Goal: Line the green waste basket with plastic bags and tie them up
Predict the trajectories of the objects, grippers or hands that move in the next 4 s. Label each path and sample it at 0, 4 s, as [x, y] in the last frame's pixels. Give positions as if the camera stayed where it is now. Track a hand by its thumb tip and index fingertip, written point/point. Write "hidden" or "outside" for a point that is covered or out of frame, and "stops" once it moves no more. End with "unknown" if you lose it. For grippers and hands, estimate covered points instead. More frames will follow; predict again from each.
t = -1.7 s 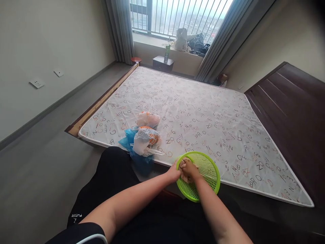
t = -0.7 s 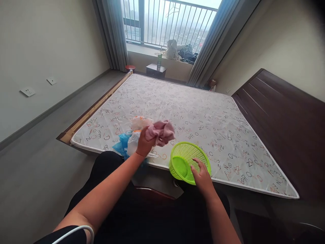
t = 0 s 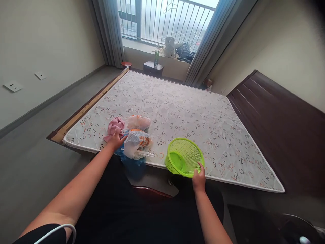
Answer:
green mesh waste basket: [184, 158] [183, 146]
blue drawstring trash bag: [127, 155] [165, 169]
left hand: [127, 136]/[122, 129] [152, 145]/[146, 133]
right hand: [195, 169]/[197, 162] [171, 154]/[168, 154]

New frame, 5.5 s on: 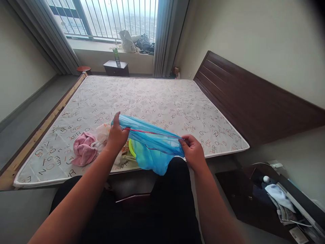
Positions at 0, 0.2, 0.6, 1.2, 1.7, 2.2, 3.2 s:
blue drawstring trash bag: [151, 144] [149, 134] [148, 143] [143, 145] [145, 149] [134, 154] [144, 152]
left hand: [130, 127]/[119, 112] [122, 124]/[116, 111] [133, 152]/[136, 149] [110, 145]/[109, 142] [135, 154]/[139, 146] [113, 152]/[116, 154] [127, 157]/[128, 158]
right hand: [179, 139]/[179, 141] [186, 139]/[188, 139] [165, 153]/[165, 151] [168, 137]/[168, 136] [156, 149]/[154, 149] [154, 147]/[148, 143] [168, 143]/[165, 140]

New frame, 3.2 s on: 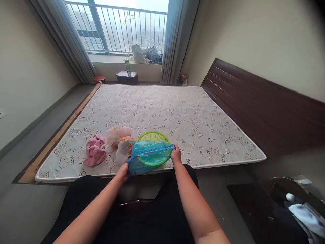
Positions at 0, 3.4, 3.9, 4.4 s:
green mesh waste basket: [154, 149] [145, 162] [149, 151] [152, 149]
crumpled translucent orange-printed bag: [117, 136] [117, 136] [117, 136] [120, 130]
left hand: [132, 160]/[133, 161] [112, 168]/[115, 165] [113, 155]/[116, 152] [109, 135]/[110, 135]
right hand: [173, 148]/[171, 145] [161, 161]/[163, 159] [161, 158]/[163, 157] [161, 157]/[162, 156]

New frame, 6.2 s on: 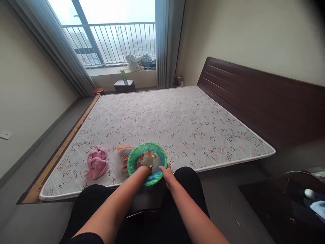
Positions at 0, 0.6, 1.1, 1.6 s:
green mesh waste basket: [147, 163] [157, 160] [155, 166] [151, 166]
blue drawstring trash bag: [147, 163] [156, 162] [153, 168] [149, 168]
crumpled translucent orange-printed bag: hidden [155, 156] [155, 162] [153, 162]
right hand: [160, 167]/[162, 164] [162, 170]/[160, 171] [158, 179]/[154, 182] [151, 179]/[146, 187]

